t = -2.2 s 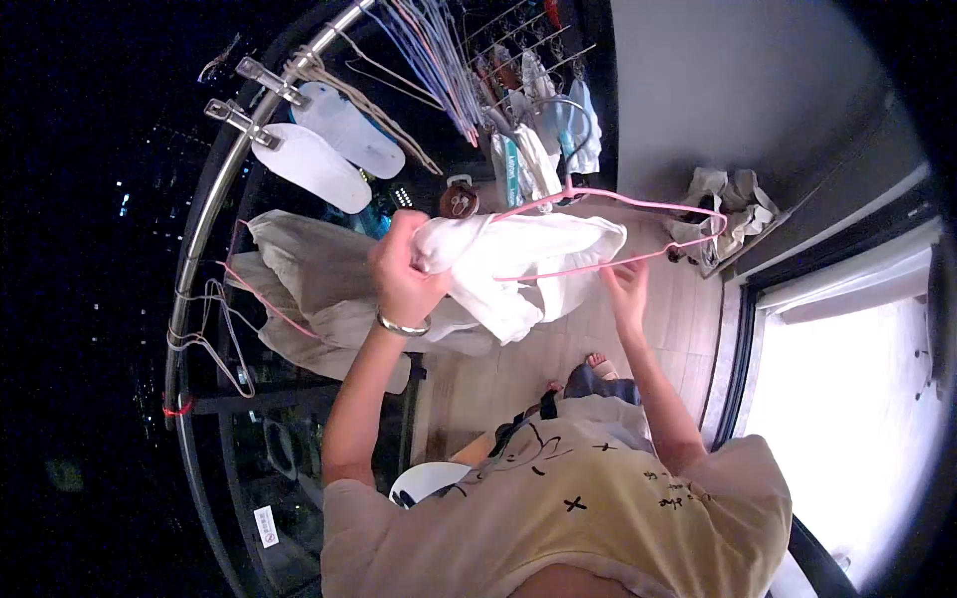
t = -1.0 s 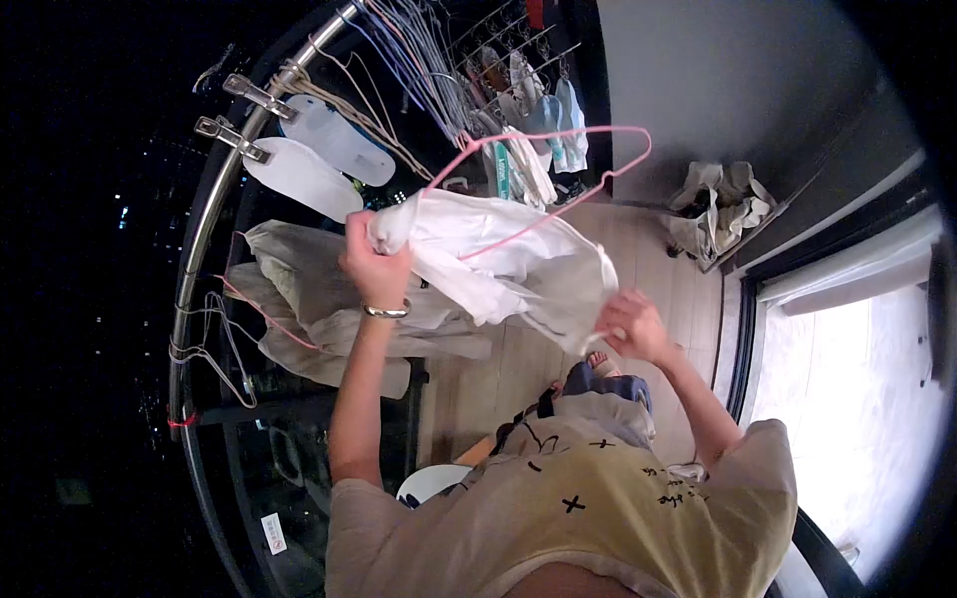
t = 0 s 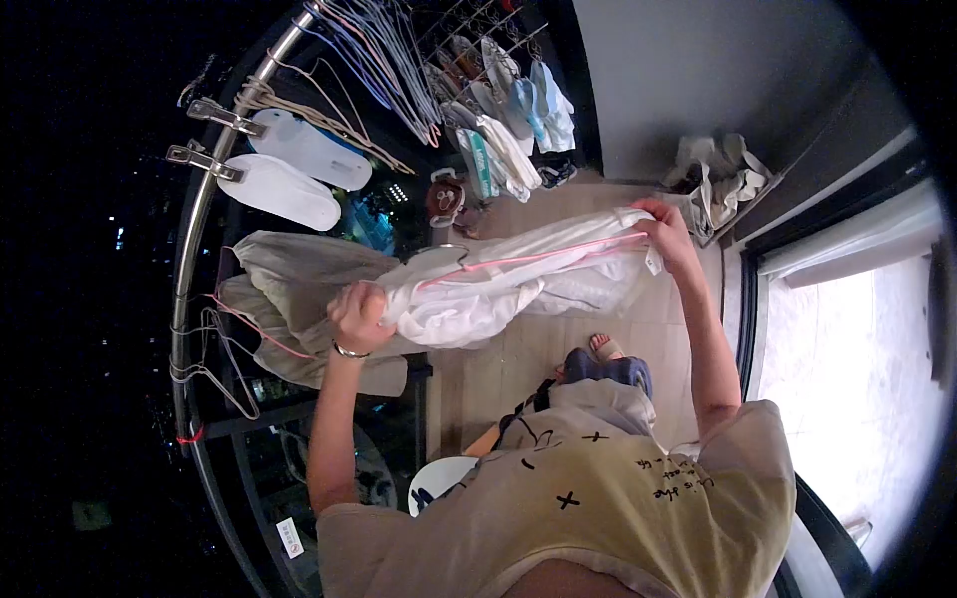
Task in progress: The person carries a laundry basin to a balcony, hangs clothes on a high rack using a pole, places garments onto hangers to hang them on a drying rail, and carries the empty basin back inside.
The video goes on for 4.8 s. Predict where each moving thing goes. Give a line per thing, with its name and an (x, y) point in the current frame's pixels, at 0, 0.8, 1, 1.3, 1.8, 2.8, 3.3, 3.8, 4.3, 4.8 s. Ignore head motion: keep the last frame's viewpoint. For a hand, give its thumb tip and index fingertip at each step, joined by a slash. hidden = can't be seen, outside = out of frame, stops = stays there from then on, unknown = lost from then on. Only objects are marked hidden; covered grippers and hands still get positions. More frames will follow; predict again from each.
white garment: (508, 278) (515, 253) (513, 241) (531, 265) (538, 264) (492, 284) (369, 253) (340, 229) (336, 209) (355, 218)
pink clothes hanger: (501, 262) (538, 283) (513, 240) (526, 280) (497, 248) (382, 351) (223, 302) (212, 276) (215, 270) (243, 251)
left hand: (393, 303)/(379, 291) (416, 294)/(409, 304) (395, 269)/(391, 276) (433, 295)/(433, 298) (404, 271)/(402, 273) (270, 337)/(248, 336) (255, 338)/(252, 338) (259, 363)/(244, 356) (274, 326)/(272, 317) (256, 333)/(245, 329)
right hand: (634, 225)/(626, 212) (648, 220)/(658, 192) (645, 228)/(655, 193) (646, 211)/(651, 185) (643, 303)/(648, 279) (458, 370)/(462, 358) (270, 344)/(279, 323) (252, 302)/(273, 293) (279, 321)/(287, 308) (360, 318)/(369, 311)

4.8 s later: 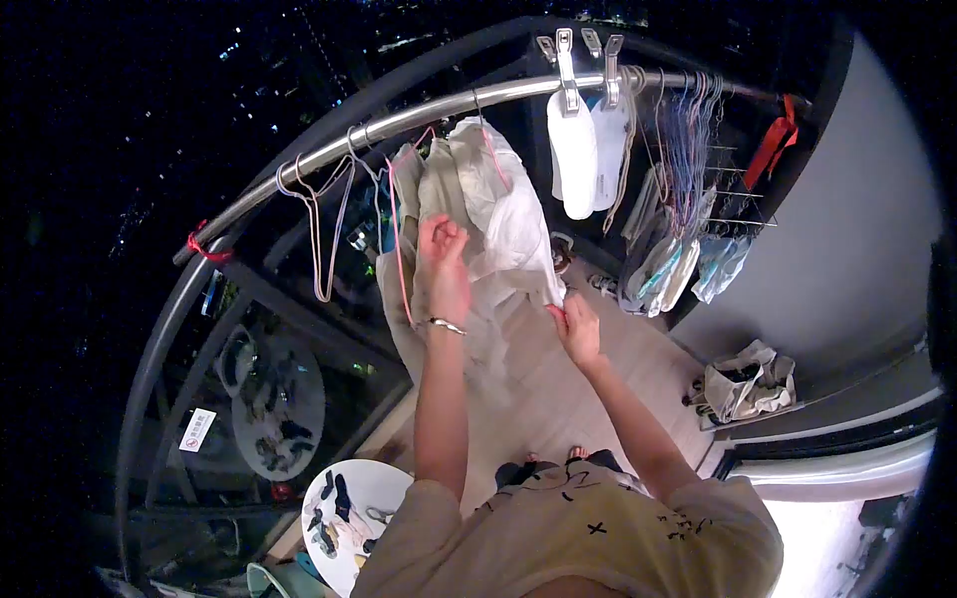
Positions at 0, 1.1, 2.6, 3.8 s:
white garment: (505, 217) (482, 258) (525, 220) (525, 220)
pink clothes hanger: (495, 157) (465, 171) hidden hidden
left hand: (466, 233)/(452, 219) (490, 214)/(472, 197) (486, 452)/(448, 438) outside
right hand: (549, 307)/(563, 308) (554, 172)/(549, 177) (587, 409)/(588, 409) (557, 575)/(554, 568)

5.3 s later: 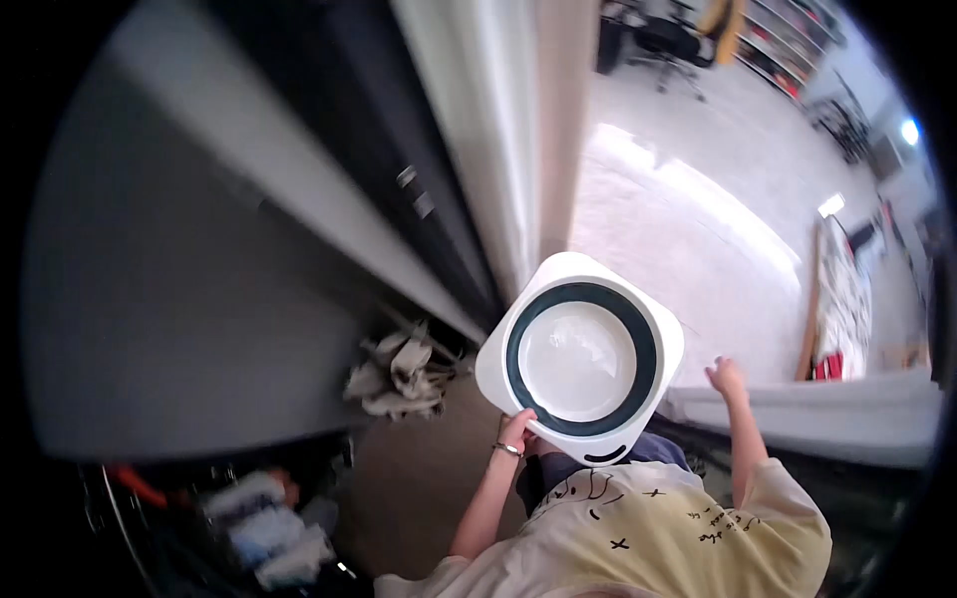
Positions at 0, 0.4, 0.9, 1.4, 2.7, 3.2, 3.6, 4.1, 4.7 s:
white and teal laundry basin: (580, 359) (648, 270) (703, 148) (770, 142) (791, 244) (796, 248) (798, 243) (795, 242) (787, 238)
sliding glass door: (822, 481) (801, 451) (756, 458) (757, 469) (802, 483) (660, 509) (627, 503) outside outside
white sheer curtain: (486, 135) (486, 135) (486, 135) (486, 135) (486, 135) (486, 135) (486, 135) outside outside
left hand: (538, 410)/(535, 407) (582, 311)/(579, 309) (633, 182)/(631, 183) (696, 147)/(695, 145) (773, 177)/(771, 187) (785, 184)/(779, 195) (785, 193)/(777, 203) (770, 223)/(760, 231) (748, 247)/(736, 254)
right hand: (708, 365)/(718, 360) (791, 420)/(796, 428) (761, 450)/(761, 459) (747, 451)/(746, 461) (555, 235)/(552, 239) (435, 192)/(426, 197) (381, 182)/(377, 184) outside outside

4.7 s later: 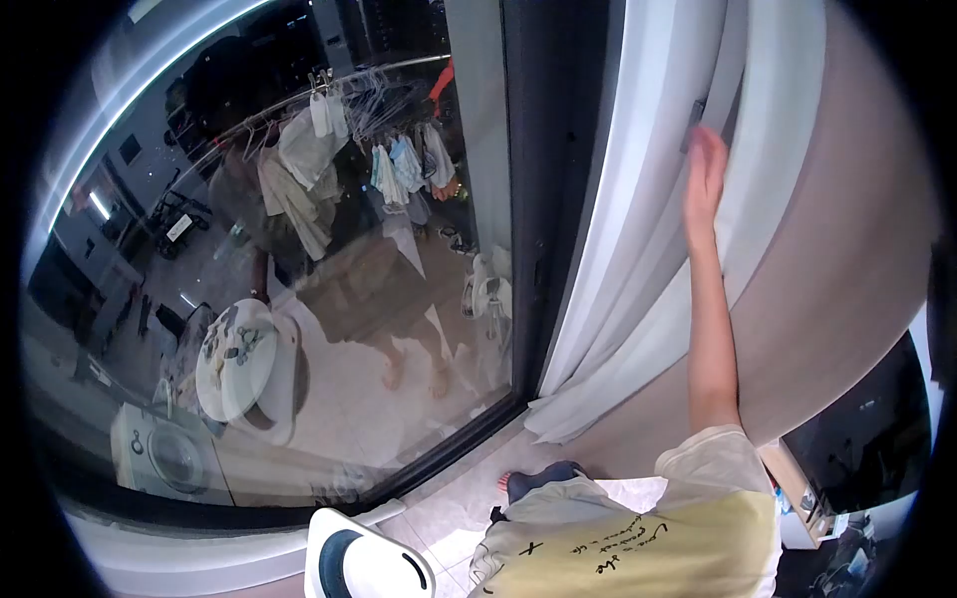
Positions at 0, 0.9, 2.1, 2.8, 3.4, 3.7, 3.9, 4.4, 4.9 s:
white and teal laundry basin: (371, 568) outside hidden hidden hidden hidden hidden hidden hidden
left hand: (395, 550)/(401, 545) outside unknown
right hand: (706, 147)/(705, 132) (334, 446)/(319, 439) unknown

